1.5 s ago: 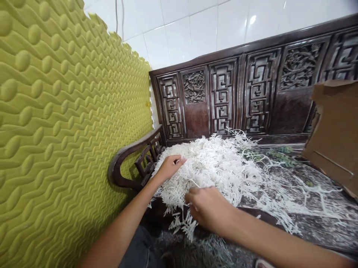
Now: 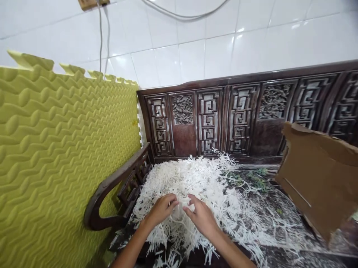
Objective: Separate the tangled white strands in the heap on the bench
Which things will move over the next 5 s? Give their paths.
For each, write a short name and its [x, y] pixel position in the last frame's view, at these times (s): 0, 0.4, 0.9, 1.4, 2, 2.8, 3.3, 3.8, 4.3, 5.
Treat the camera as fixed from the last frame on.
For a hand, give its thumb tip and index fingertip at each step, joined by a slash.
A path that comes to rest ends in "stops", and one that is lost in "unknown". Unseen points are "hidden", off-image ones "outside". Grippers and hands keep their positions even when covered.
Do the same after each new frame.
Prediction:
white plastic branching sprig: [180, 209] [182, 217] [186, 208] [186, 209] [178, 219] [188, 214] [187, 215] [188, 211] [190, 215] [193, 226]
left hand: [178, 203]/[175, 208] [184, 210]/[180, 216] [184, 207]/[180, 214] [189, 210]/[191, 203] [168, 193]/[166, 201] [182, 214]/[182, 204] [185, 202]/[188, 207] [189, 206]/[188, 203] [193, 217]/[191, 213] [161, 187]/[164, 194]
right hand: [186, 207]/[187, 196] [185, 212]/[184, 205] [186, 200]/[189, 191] [188, 204]/[187, 197] [186, 227]/[185, 205] [200, 200]/[201, 197] [182, 211]/[180, 203] [188, 205]/[187, 214] [186, 211]/[181, 211] [186, 217]/[188, 229]

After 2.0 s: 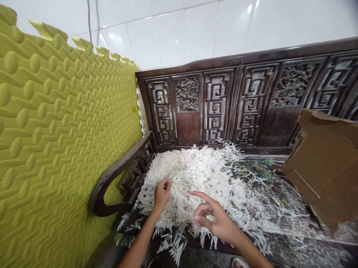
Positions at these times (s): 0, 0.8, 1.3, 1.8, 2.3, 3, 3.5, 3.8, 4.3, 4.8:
white plastic branching sprig: [185, 208] [193, 202] [193, 204] [194, 200] [197, 204] [200, 216] [206, 206] [203, 212] [200, 210] [204, 210]
left hand: [173, 182]/[171, 189] [187, 201]/[187, 192] [191, 191]/[193, 196] [195, 195]/[194, 192] [199, 206]/[197, 202] [165, 175]/[168, 183] [203, 202]/[201, 199] [187, 181]/[185, 188] [194, 191]/[189, 203] [202, 205]/[195, 215]
right hand: [194, 217]/[191, 194] [207, 190]/[207, 186] [189, 201]/[186, 192] [193, 195]/[193, 202] [192, 200]/[187, 200] [193, 207]/[194, 218] [201, 197]/[201, 209] [197, 203]/[199, 216] [195, 206]/[196, 218] [199, 203]/[201, 215]

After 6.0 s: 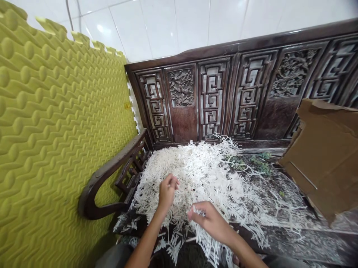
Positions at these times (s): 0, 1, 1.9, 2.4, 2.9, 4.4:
white plastic branching sprig: [198, 220] [194, 204] [198, 207] [195, 200] [193, 213] [190, 202]
left hand: [177, 177]/[177, 184] [190, 187]/[190, 196] [198, 206]/[193, 209] [188, 184]/[186, 197] [163, 173]/[166, 180] [183, 185]/[183, 195]
right hand: [188, 211]/[190, 223] [190, 199]/[189, 188] [193, 201]/[201, 180] [190, 195]/[195, 175] [185, 210]/[185, 186] [187, 198]/[191, 179]

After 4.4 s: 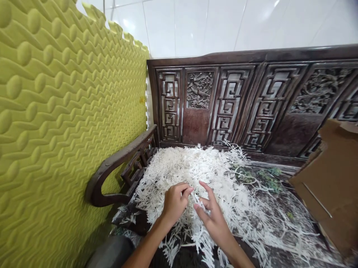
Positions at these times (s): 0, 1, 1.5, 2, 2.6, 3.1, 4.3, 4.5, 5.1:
white plastic branching sprig: [198, 206] [200, 207] [221, 211] [207, 207] [210, 211] [205, 205] [212, 209] [208, 220] [206, 227]
left hand: [191, 188]/[190, 198] [201, 196]/[199, 206] [176, 174]/[177, 176] [200, 191]/[204, 185] [177, 180]/[179, 174] [209, 210]/[206, 196] [204, 222]/[193, 194] [205, 231]/[199, 212] [205, 222]/[199, 205]
right hand: [196, 202]/[201, 182] [202, 203]/[200, 186] [217, 201]/[215, 187] [200, 204]/[199, 197] [203, 202]/[200, 211] [216, 184]/[211, 176] [226, 202]/[226, 200] [223, 209]/[221, 207] [216, 234]/[206, 218]

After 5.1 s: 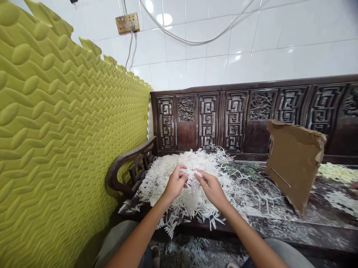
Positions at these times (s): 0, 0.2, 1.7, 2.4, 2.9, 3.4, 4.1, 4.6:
white plastic branching sprig: [191, 178] [194, 180] [180, 172] [175, 170] [184, 181] [170, 170] [182, 183] [176, 175]
left hand: [190, 173]/[187, 169] [194, 175]/[192, 168] [180, 163]/[179, 170] [174, 162]/[175, 168] [188, 170]/[189, 174] [173, 160]/[172, 167] [190, 169]/[189, 178] [178, 162]/[176, 172]
right hand: [196, 174]/[191, 175] [196, 178]/[197, 187] [193, 179]/[201, 165] [196, 183]/[197, 172] [184, 179]/[189, 190] [168, 224]/[178, 231] [179, 187]/[185, 197] [178, 206]/[178, 210]

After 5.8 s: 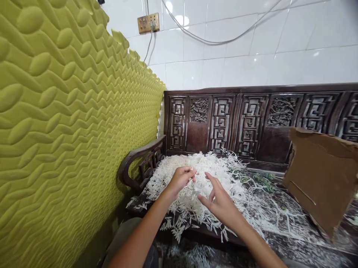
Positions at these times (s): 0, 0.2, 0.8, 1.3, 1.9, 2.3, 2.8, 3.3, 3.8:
white plastic branching sprig: [194, 182] [196, 188] [191, 180] [183, 175] [175, 172] [194, 183] [168, 160] [185, 174] [182, 183]
left hand: [200, 170]/[195, 179] [204, 173]/[199, 184] [187, 161]/[185, 164] [178, 160]/[180, 161] [175, 157]/[175, 160] [202, 171]/[201, 177] [171, 153]/[172, 153] [190, 163]/[191, 164] [188, 163]/[186, 165]
right hand: [201, 195]/[204, 175] [194, 197]/[194, 196] [198, 192]/[199, 200] [202, 198]/[200, 204] [198, 215]/[205, 226] [199, 194]/[202, 186] [187, 218]/[188, 224] [192, 191]/[194, 186] [185, 218]/[194, 229]

